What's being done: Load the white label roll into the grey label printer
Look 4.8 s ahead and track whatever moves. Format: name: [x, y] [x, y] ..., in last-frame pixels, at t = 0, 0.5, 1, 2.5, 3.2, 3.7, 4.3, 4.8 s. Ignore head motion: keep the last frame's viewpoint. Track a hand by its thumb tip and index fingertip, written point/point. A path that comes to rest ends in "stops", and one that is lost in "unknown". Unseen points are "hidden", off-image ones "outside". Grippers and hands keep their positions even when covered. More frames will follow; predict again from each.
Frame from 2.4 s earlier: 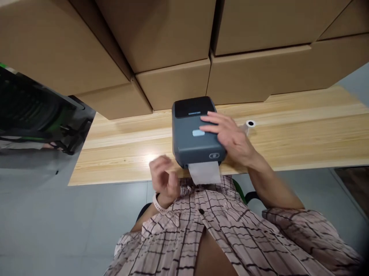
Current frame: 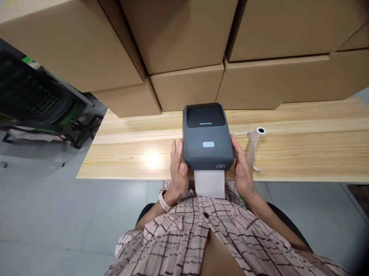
grey label printer lid: [206, 136] [210, 81] [206, 67] stops
large white label roll: [203, 131] [203, 131] [202, 131] [236, 117] stops
small white paper roll with black core: [258, 133] hidden hidden [257, 136] [203, 140] stops
left hand: [183, 165]/[181, 142] [183, 124]/[180, 114] unknown
right hand: [237, 165]/[233, 139] [230, 80]/[257, 19] [196, 129]/[190, 116] [255, 143]/[247, 134] [199, 145]/[190, 133] [202, 165]/[195, 154] [198, 167]/[194, 157] [217, 175]/[209, 170]

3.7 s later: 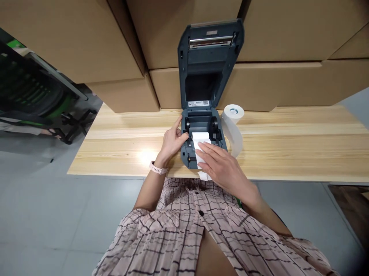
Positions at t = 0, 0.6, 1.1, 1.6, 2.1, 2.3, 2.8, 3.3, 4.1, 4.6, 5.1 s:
grey label printer lid: [208, 64] [208, 64] [208, 64] [206, 104] [205, 134] [205, 134] [205, 134] [205, 134] [208, 72] [207, 64] [207, 64]
small white paper roll with black core: [201, 136] [201, 137] [202, 136] [202, 136] [202, 136] [202, 136] [202, 136] [202, 136] [202, 136] [201, 136] [254, 135]
left hand: [187, 133]/[182, 115] [192, 131]/[183, 115] [209, 162]/[214, 143] [210, 194]/[219, 173] [194, 150]/[178, 125] [196, 151]/[180, 126] [196, 177]/[200, 171] [196, 175]/[203, 171] [193, 135]/[183, 115] [192, 135]/[180, 113] [190, 135]/[178, 113]
right hand: [199, 162]/[192, 152] [196, 164]/[192, 154] [215, 171]/[207, 167] unknown

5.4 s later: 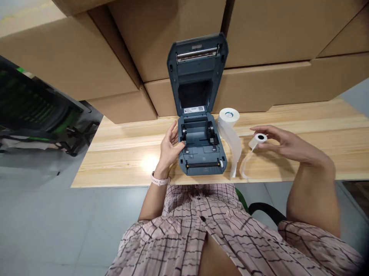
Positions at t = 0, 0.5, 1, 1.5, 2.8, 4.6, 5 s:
grey label printer lid: [196, 74] [196, 74] [196, 74] [196, 74] [194, 74] [201, 141] [201, 141]
large white label roll: [228, 120] [227, 120] [209, 124] [197, 136] [199, 135] hidden hidden
left hand: [187, 141]/[176, 121] [186, 142]/[178, 121] [185, 142]/[177, 120] [184, 143]/[178, 121] [205, 179]/[211, 162] [187, 177]/[179, 155] [193, 180]/[180, 156]
right hand: [255, 144]/[248, 132] [230, 129]/[223, 111] [214, 138]/[204, 123] [196, 145]/[195, 136] [240, 19]/[209, 27] [229, 167]/[225, 142] [227, 172]/[229, 143]

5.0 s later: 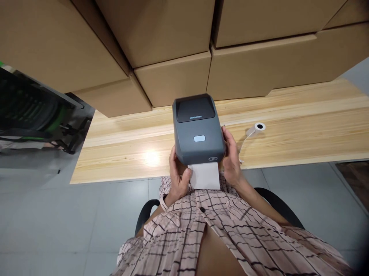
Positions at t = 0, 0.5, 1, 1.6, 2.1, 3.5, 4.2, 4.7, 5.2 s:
grey label printer lid: [198, 130] [198, 130] [198, 130] [197, 130] [200, 124] [189, 55] stops
small white paper roll with black core: [257, 129] [257, 129] [257, 129] [257, 129] [257, 129] [257, 129] [257, 129] [250, 136] [264, 153]
left hand: [191, 169]/[177, 146] [204, 172]/[206, 179] [209, 175]/[205, 185] unknown
right hand: [225, 160]/[227, 129] [210, 161]/[200, 135] [201, 149]/[196, 143] [226, 154]/[223, 133] [249, 148]/[231, 114] [223, 114]/[205, 74] [258, 113]/[253, 101] [241, 141]/[234, 135] [233, 150]/[219, 137]

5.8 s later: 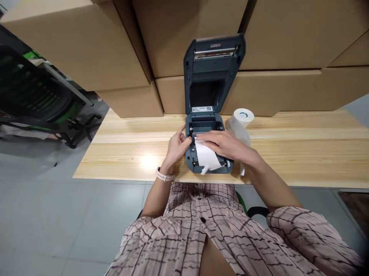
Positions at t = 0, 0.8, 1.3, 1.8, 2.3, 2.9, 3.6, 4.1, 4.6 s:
grey label printer lid: [212, 74] [212, 74] [212, 74] [212, 74] [212, 74] [214, 79] [210, 140] stops
left hand: [190, 138]/[186, 124] [194, 137]/[188, 125] [196, 136]/[186, 122] [197, 135]/[186, 122] [196, 135]/[186, 122] [184, 150]/[176, 133] [200, 150]/[184, 129] [221, 179]/[221, 190] [209, 176]/[206, 190]
right hand: [203, 143]/[194, 142] [208, 179]/[199, 155] [210, 166]/[198, 159] [212, 167]/[200, 160] [218, 206]/[203, 188] [295, 27]/[230, 43] [227, 154]/[211, 144] [227, 154]/[211, 144] [216, 155]/[208, 149]

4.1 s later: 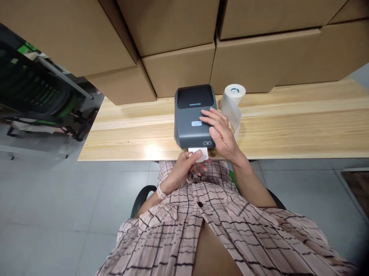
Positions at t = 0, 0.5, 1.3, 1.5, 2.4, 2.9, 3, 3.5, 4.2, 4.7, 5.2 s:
grey label printer lid: [195, 117] [195, 117] [197, 82] [196, 72] [190, 42] stops
large white label roll: [234, 96] [234, 96] [234, 96] [234, 96] [234, 96] [234, 96] [234, 96] [234, 96] [192, 108] [192, 113] [189, 107]
small white paper roll with black core: [194, 120] [194, 120] [194, 120] [194, 120] [194, 118] [287, 97] [281, 100] [256, 109] stops
left hand: [204, 152]/[207, 163] [194, 150]/[194, 165] [173, 135]/[173, 123] [174, 126]/[171, 117] [183, 118]/[178, 103] [177, 119]/[177, 101] [177, 119]/[178, 101] [178, 117]/[176, 99] [177, 119]/[176, 99] [177, 120]/[177, 100] [178, 119]/[180, 103]
right hand: [210, 128]/[196, 120] [200, 130]/[194, 126] [222, 122]/[217, 97] [225, 96]/[215, 76] [187, 121]/[187, 122] [289, 106]/[269, 98] [276, 108]/[270, 97] [248, 102]/[246, 81] [192, 119]/[185, 109] [186, 125]/[186, 114] [195, 122]/[187, 112]

